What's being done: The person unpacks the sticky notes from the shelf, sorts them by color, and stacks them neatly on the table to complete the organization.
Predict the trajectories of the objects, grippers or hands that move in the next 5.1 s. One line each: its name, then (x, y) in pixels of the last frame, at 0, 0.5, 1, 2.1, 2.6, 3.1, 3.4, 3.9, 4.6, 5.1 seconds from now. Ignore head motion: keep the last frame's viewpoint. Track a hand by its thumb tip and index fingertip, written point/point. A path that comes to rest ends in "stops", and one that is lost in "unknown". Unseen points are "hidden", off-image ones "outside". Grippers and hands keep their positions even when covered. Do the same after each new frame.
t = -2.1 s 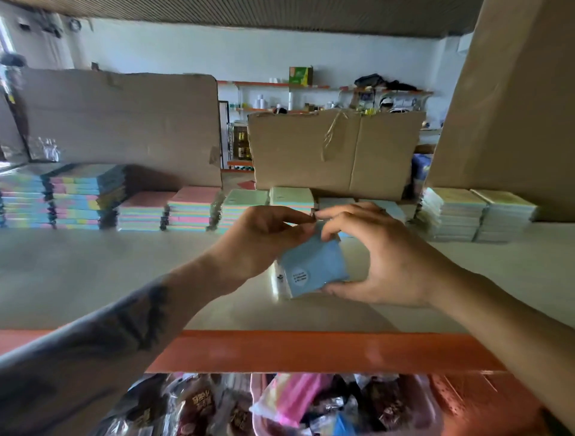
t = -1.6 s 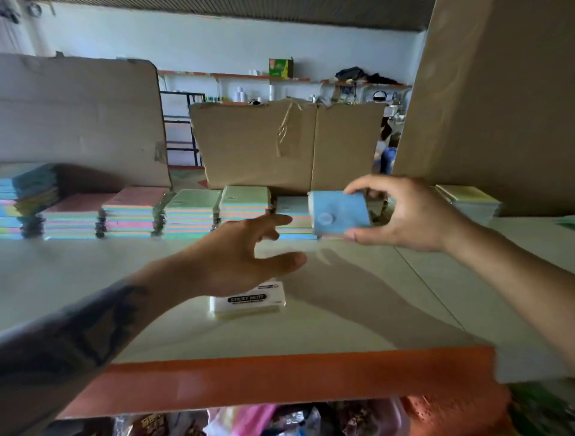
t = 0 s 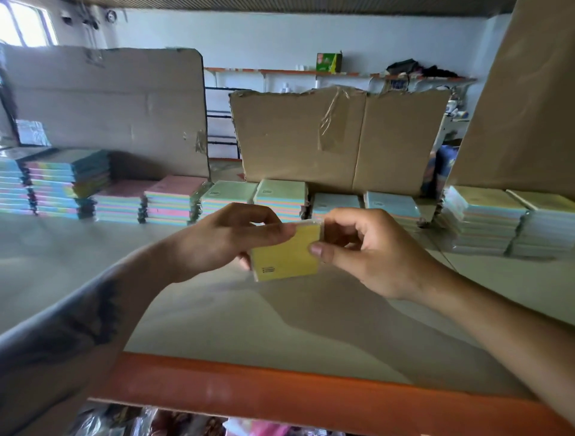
yellow sticky note pack: (286, 252) (308, 237) (395, 268) (539, 196) (543, 198) stops
left hand: (292, 235)/(282, 249) (308, 232)/(299, 238) (422, 262)/(424, 275) (555, 323)/(500, 263) outside/(509, 266) outside outside outside outside outside
right hand: (313, 249)/(314, 247) (319, 262)/(336, 202) (429, 313)/(432, 242) outside/(549, 195) (571, 220)/(553, 196) outside outside outside outside outside

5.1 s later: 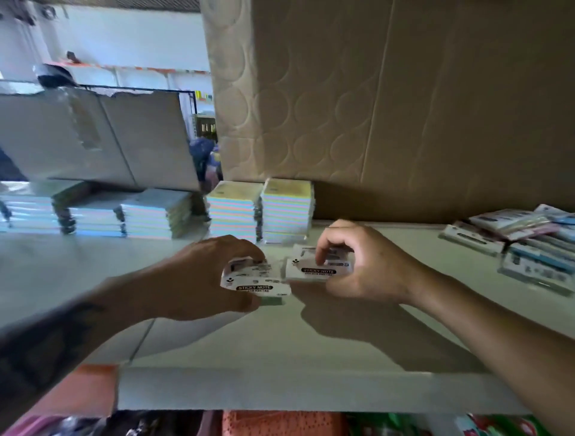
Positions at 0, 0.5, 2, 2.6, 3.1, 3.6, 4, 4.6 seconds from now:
green sticky note pack: (256, 280) (172, 277) (173, 281) (32, 269) outside outside outside outside
pink sticky note pack: (319, 264) (240, 264) (218, 258) (93, 251) outside outside stops
left hand: (263, 299)/(269, 259) (157, 308)/(187, 263) (179, 325)/(194, 262) (4, 299)/(45, 251) outside outside outside outside
right hand: (324, 286)/(318, 266) (246, 283)/(243, 265) (218, 292)/(217, 238) (83, 284)/(107, 234) outside outside outside outside

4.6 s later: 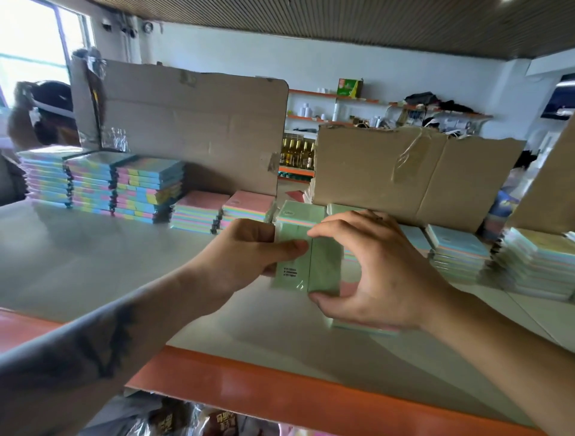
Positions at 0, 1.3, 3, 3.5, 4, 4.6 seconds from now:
green sticky note pack: (307, 258) (309, 210) stops
pink sticky note pack: (352, 310) (352, 310) hidden hidden (182, 193) hidden
left hand: (308, 249)/(309, 249) (286, 302)/(274, 258) unknown
right hand: (312, 296)/(309, 237) (352, 317)/(340, 271) (179, 298)/(206, 249) (182, 298)/(207, 252) (267, 293)/(289, 255) outside

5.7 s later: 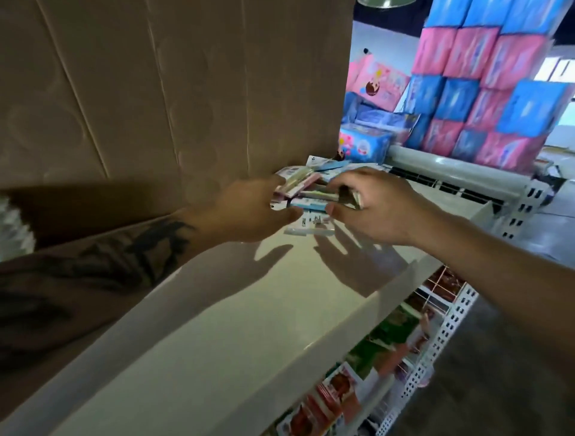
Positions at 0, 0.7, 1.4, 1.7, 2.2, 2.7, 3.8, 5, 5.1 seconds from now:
pink sticky note pack: (295, 181) (299, 178) (278, 191) (167, 246) outside hidden outside outside outside
multicolor striped sticky note pack: hidden (352, 157) (369, 152) (286, 207) outside hidden outside hidden hidden
left hand: (302, 205)/(289, 186) (311, 191)/(294, 182) (297, 207)/(273, 188) (194, 263)/(155, 241) outside outside outside outside outside
right hand: (325, 206)/(326, 187) (317, 168)/(338, 170) (332, 167)/(344, 156) (253, 217)/(263, 200) (61, 389)/(48, 354) outside outside/(28, 357) outside outside

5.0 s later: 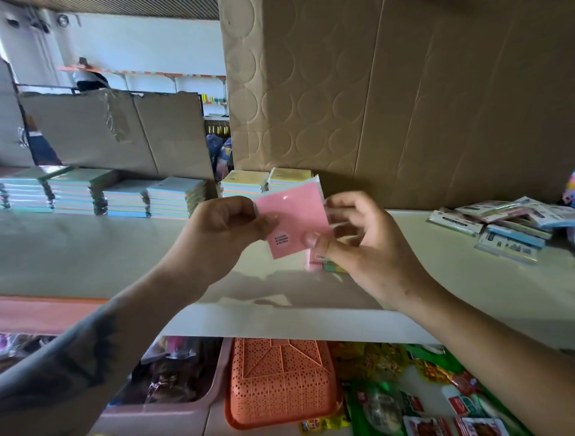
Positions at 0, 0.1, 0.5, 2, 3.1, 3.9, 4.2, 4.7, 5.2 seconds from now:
pink sticky note pack: (293, 218) (298, 225) (348, 235) (123, 228) outside outside outside stops
multicolor striped sticky note pack: (327, 263) (327, 263) (327, 263) outside outside outside outside outside outside
left hand: (276, 221)/(264, 232) (282, 220)/(276, 230) (331, 249)/(323, 232) outside/(25, 201) outside outside outside outside outside
right hand: (306, 241)/(323, 212) (305, 257)/(337, 199) (353, 268)/(346, 217) (72, 253)/(99, 212) outside outside outside outside outside

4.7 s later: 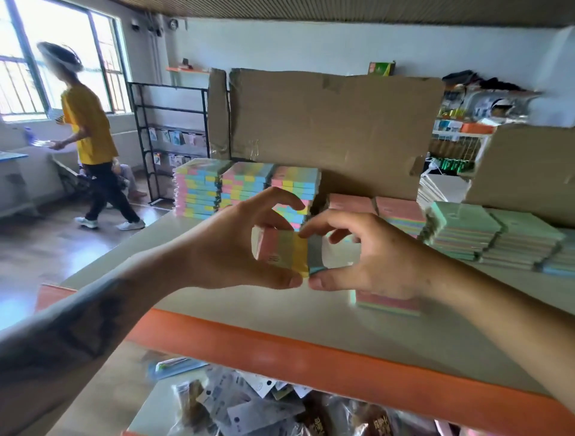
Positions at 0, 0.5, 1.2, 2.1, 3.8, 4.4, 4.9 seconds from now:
pink sticky note pack: (388, 301) (388, 301) (388, 301) (388, 301) hidden hidden (428, 211)
multicolor striped sticky note pack: (289, 252) (181, 187) (180, 155) (203, 161) hidden hidden hidden
left hand: (297, 288)/(305, 210) (163, 232)/(178, 172) (142, 260)/(174, 223) (308, 285)/(314, 234) unknown
right hand: (308, 286)/(301, 239) (217, 218)/(212, 186) (202, 173)/(198, 159) (329, 249)/(320, 223) (431, 324)/(403, 269) (429, 323)/(404, 267) outside/(569, 280)

